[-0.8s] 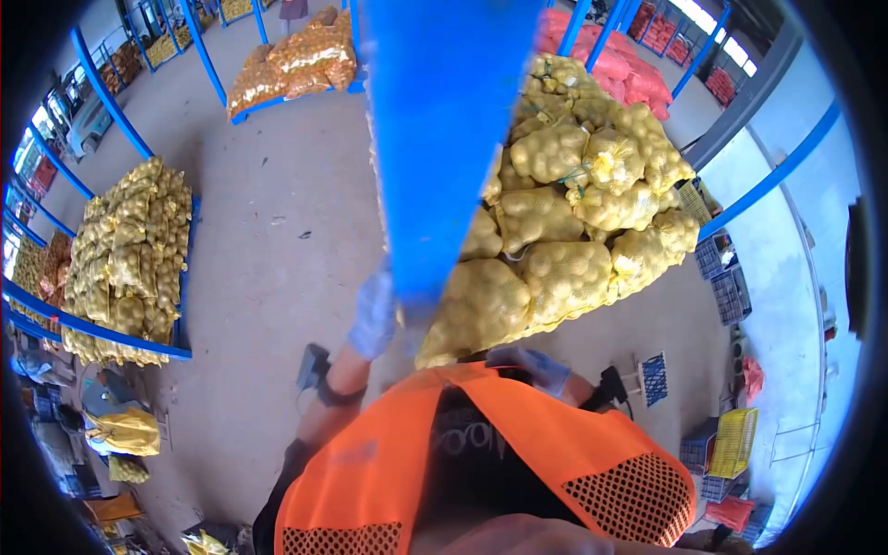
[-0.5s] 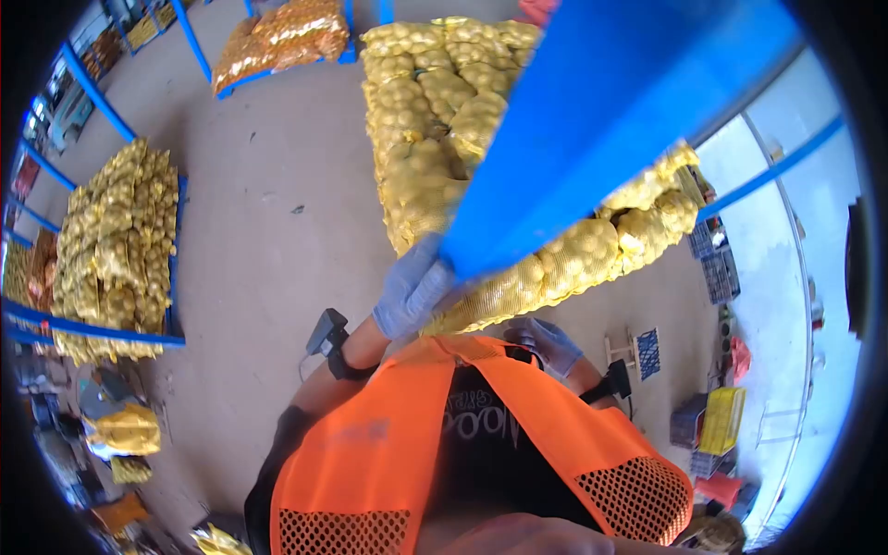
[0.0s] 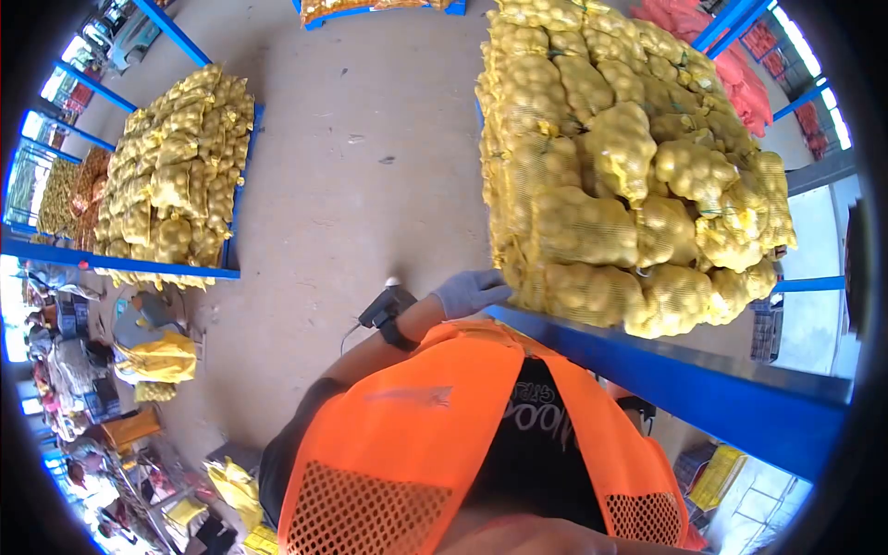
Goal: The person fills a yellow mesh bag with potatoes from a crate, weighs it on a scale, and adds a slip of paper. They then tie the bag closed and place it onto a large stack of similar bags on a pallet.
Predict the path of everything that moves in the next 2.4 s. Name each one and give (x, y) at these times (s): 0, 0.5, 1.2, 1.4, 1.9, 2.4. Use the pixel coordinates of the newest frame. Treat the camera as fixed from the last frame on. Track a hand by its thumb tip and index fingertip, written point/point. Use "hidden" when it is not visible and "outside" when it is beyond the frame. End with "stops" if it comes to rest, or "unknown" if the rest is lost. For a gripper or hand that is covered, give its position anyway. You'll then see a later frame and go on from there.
yellow mesh bag of potatoes: (620, 150) (620, 150) (620, 150) (626, 143) (623, 127) (583, 172)
left hand: (496, 296)/(501, 292) (283, 285)/(282, 290) (461, 129)/(458, 138) (523, 102)/(519, 116) (634, 115)/(630, 132) (604, 159)/(615, 163)
right hand: (606, 318)/(603, 324) (530, 363)/(524, 370) (649, 191)/(648, 208) (651, 179)/(645, 205) (615, 138)/(628, 161) (551, 199)/(524, 215)

